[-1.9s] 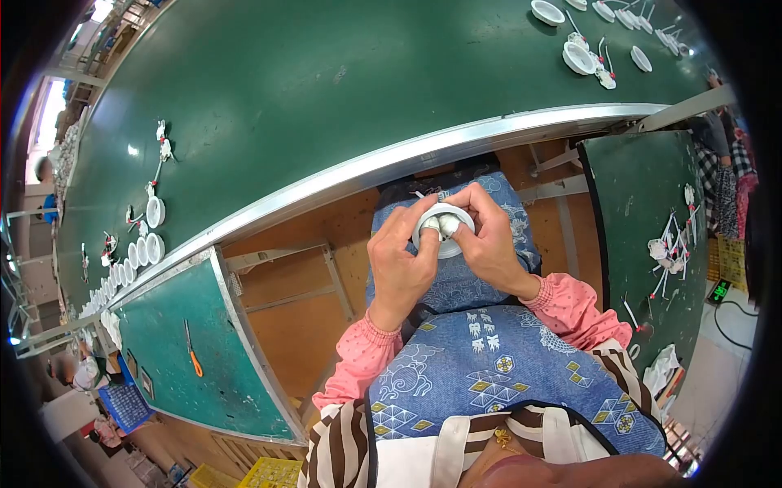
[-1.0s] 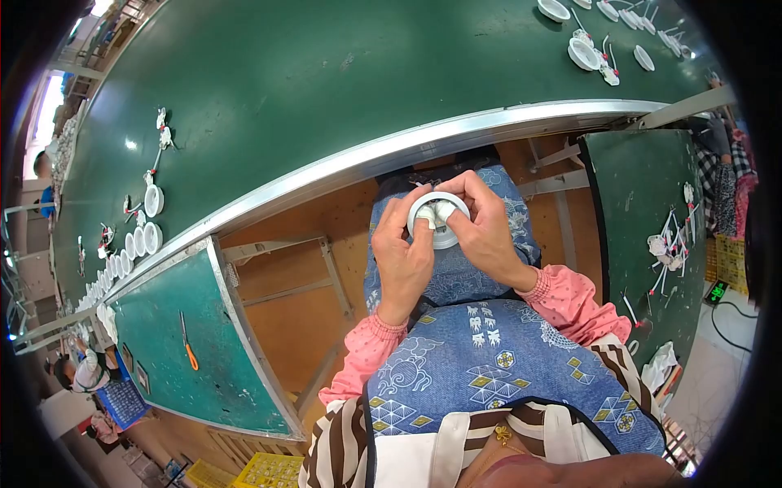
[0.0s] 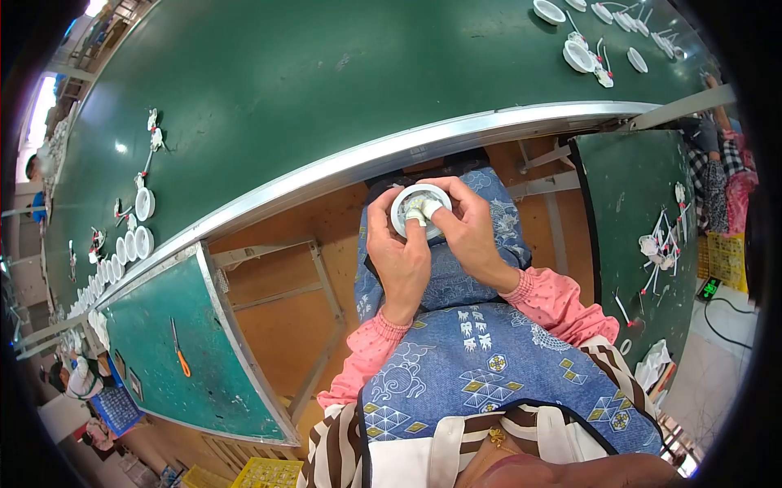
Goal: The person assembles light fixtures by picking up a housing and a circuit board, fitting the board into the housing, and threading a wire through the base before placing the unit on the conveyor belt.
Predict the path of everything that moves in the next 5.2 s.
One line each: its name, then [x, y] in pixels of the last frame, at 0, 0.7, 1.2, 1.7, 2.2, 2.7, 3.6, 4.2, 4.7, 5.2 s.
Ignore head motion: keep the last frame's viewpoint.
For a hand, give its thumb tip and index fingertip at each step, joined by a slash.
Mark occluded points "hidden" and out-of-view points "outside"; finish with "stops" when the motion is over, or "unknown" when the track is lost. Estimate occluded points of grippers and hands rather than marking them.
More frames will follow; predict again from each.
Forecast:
white round light housing with wired board: [420, 211] [420, 200] [414, 204] [415, 172] outside [363, 13] stops
circuit board with white wire: [156, 140] [156, 140] [156, 140] [156, 140] [156, 140] [164, 130] [442, 187] [465, 226] [449, 215] [451, 216]
left hand: [413, 215]/[403, 189] [408, 206]/[402, 179] [400, 205]/[387, 189] [404, 181]/[387, 152] [362, 9]/outside [176, 122]/[158, 131] [404, 192]/[408, 152] [432, 236]/[444, 229] [432, 226]/[430, 219] [434, 230]/[438, 223]
right hand: [432, 208]/[422, 189] [430, 199]/[421, 177] [420, 199]/[416, 186] [438, 184]/[431, 155] [472, 193]/[468, 181] [445, 191]/[440, 181] [459, 185]/[433, 161] [456, 203]/[454, 210] [446, 196]/[434, 194] [448, 205]/[440, 199]

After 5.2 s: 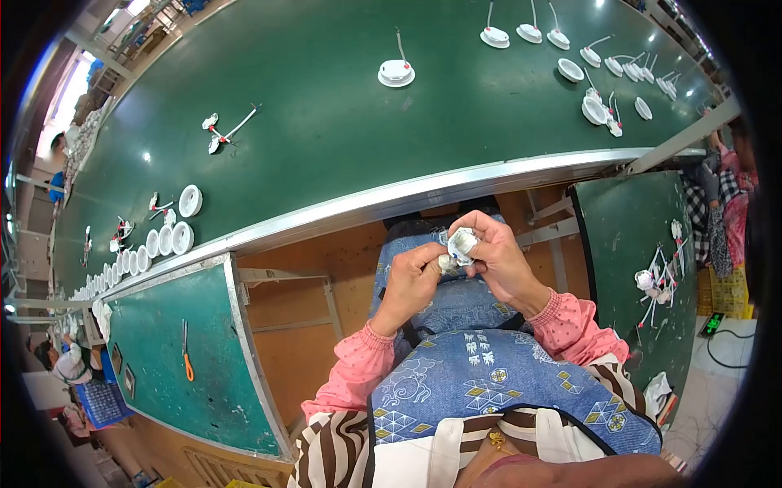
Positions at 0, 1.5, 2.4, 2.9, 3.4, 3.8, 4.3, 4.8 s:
white round light housing: [189, 200] [325, 166] [371, 167] [375, 179] [407, 212] [421, 219] [435, 222] [435, 231]
circuit board with white wire: [461, 248] [475, 157] [442, 204] [429, 204] [418, 210] [427, 222] [439, 227] [440, 232]
left hand: [445, 262]/[449, 256] [337, 184]/[300, 146] [384, 191]/[346, 153] [380, 200]/[349, 162] [419, 230]/[383, 189] [429, 236]/[395, 200] [435, 255]/[393, 195] [442, 250]/[425, 201]
right hand: [458, 238]/[452, 233] [490, 157]/[474, 137] [447, 203]/[437, 192] [436, 203]/[425, 187] [431, 216]/[424, 198] [438, 229]/[433, 212] [447, 232]/[442, 213] [455, 246]/[449, 228]

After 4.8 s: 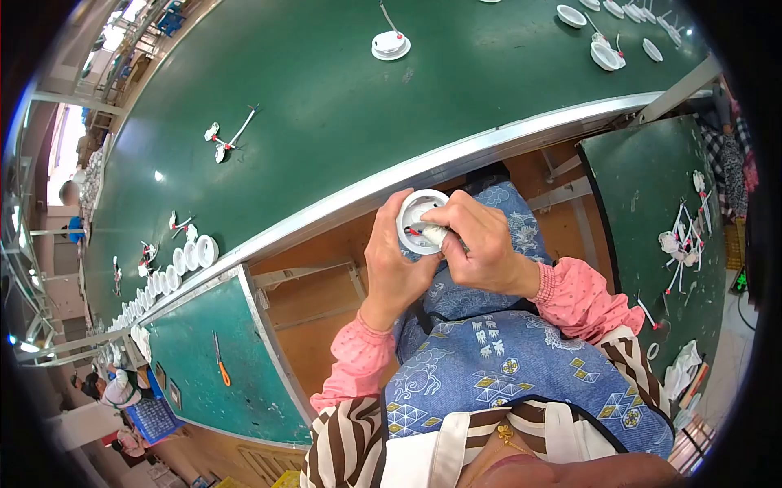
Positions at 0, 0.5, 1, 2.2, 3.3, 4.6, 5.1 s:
white round light housing: [424, 221] [433, 217] [438, 221] [447, 258] [417, 236] [416, 228] [426, 249]
circuit board with white wire: [426, 223] [435, 219] [442, 222] hidden [415, 237] [414, 229] [426, 250]
left hand: [438, 238]/[408, 192] [423, 246]/[391, 186] [423, 249]/[426, 244] [423, 276]/[435, 274] [421, 249]/[405, 220] [408, 243]/[392, 215] [414, 254]/[413, 234]
right hand: [447, 235]/[434, 219] [450, 230]/[438, 217] [462, 232]/[447, 205] [445, 286]/[423, 250] [445, 239]/[434, 229] [429, 222]/[421, 208] [432, 238]/[427, 230]

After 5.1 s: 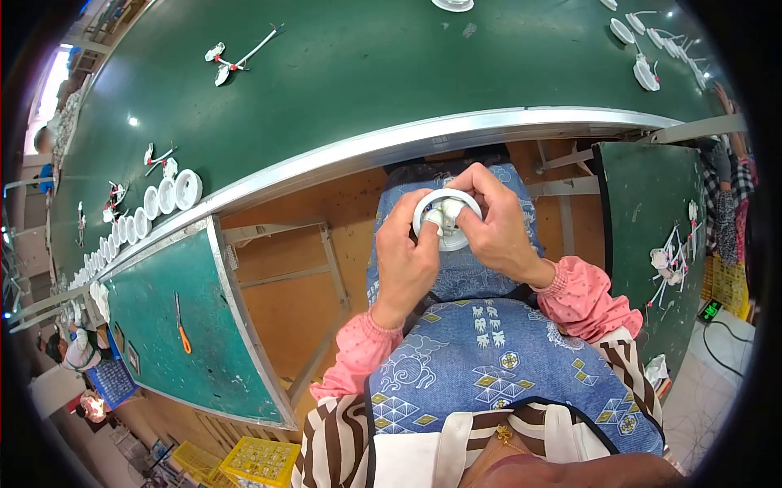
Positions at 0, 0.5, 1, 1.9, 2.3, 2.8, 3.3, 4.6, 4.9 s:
white round light housing: [447, 218] [440, 209] [441, 214] [431, 222] [431, 228] [428, 212] [426, 226] [447, 234] [454, 225]
circuit board with white wire: [447, 220] [440, 207] [441, 213] [431, 221] [431, 227] [427, 211] [426, 227] hidden hidden
left hand: [432, 222]/[435, 200] [424, 212]/[426, 181] [426, 214]/[430, 186] [415, 217]/[421, 189] [415, 224]/[417, 197] [416, 225]/[415, 192] [409, 224]/[414, 198] [401, 224]/[412, 217] [407, 226]/[419, 220]
right hand: [456, 207]/[453, 198] [449, 200]/[444, 185] [449, 204]/[441, 194] [437, 210]/[435, 200] [438, 217]/[434, 204] [437, 206]/[435, 193] [430, 211]/[425, 201] [442, 207]/[425, 211] [445, 208]/[431, 198]

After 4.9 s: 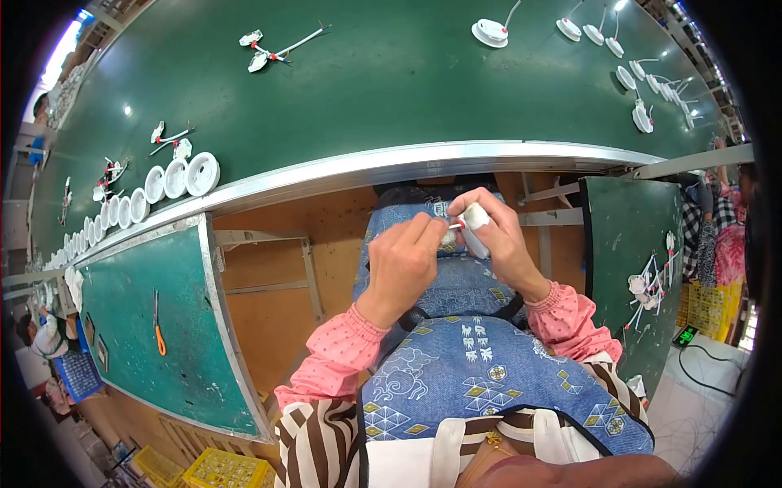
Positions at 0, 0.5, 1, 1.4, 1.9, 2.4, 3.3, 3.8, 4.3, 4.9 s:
white round light housing: [473, 234] [501, 231] [505, 207] [498, 190] [445, 13] stops
circuit board with white wire: [258, 61] [258, 61] [258, 61] [258, 61] [258, 61] [275, 57] [479, 207] [479, 250] [502, 231] [511, 227]
left hand: [429, 233]/[441, 228] [406, 256]/[414, 249] [398, 232]/[396, 202] [464, 170]/[474, 163] [421, 5]/outside [275, 59]/[272, 51] [432, 228]/[439, 214] [458, 246]/[456, 252] [407, 241]/[409, 225] [403, 259]/[415, 219]
right hand: [471, 216]/[453, 210] [490, 258]/[470, 207] [517, 170]/[468, 173] [507, 161]/[457, 166] [522, 182]/[487, 185] [474, 208]/[457, 209] [484, 199]/[476, 190] [480, 228]/[473, 229] [505, 213]/[496, 210] [507, 204]/[497, 206]

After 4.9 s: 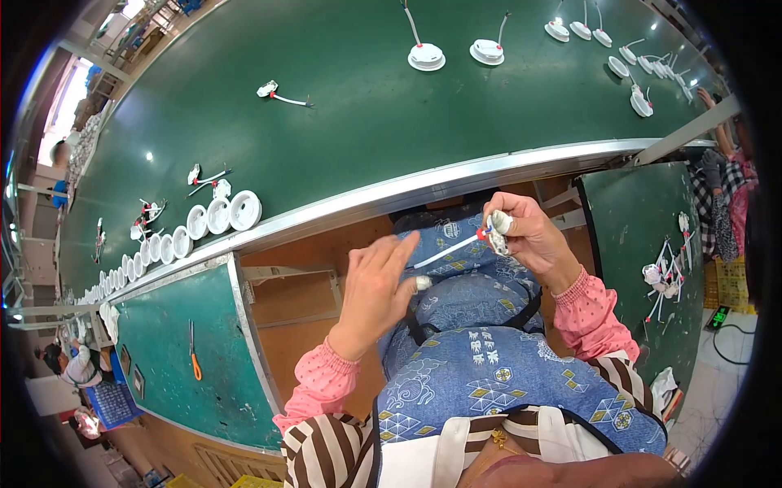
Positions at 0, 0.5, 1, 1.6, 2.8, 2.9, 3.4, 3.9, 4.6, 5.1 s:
circuit board with white wire: [497, 234] [474, 258] [530, 203] [503, 196] [431, 231] [433, 215] [420, 231] [432, 238] [457, 250] [457, 255]
white round light housing: [244, 210] [244, 210] [244, 210] [322, 178] [399, 214] [404, 218] [418, 226] [433, 234] [451, 247] [449, 259]
left hand: [413, 274]/[418, 239] [453, 264]/[453, 274] [263, 246]/[261, 219] [317, 197]/[286, 158] [401, 249]/[379, 182] [407, 250]/[384, 186] [424, 254]/[404, 196] [423, 271]/[400, 192] [423, 266]/[429, 260] [415, 273]/[428, 272]
right hand: [495, 215]/[488, 219] [470, 242]/[468, 243] [535, 192]/[527, 194] [507, 177]/[501, 182] [442, 214]/[432, 211] [457, 206]/[439, 195] [438, 225]/[423, 218] [444, 234]/[435, 226] [448, 280]/[421, 227] [448, 283]/[426, 248]

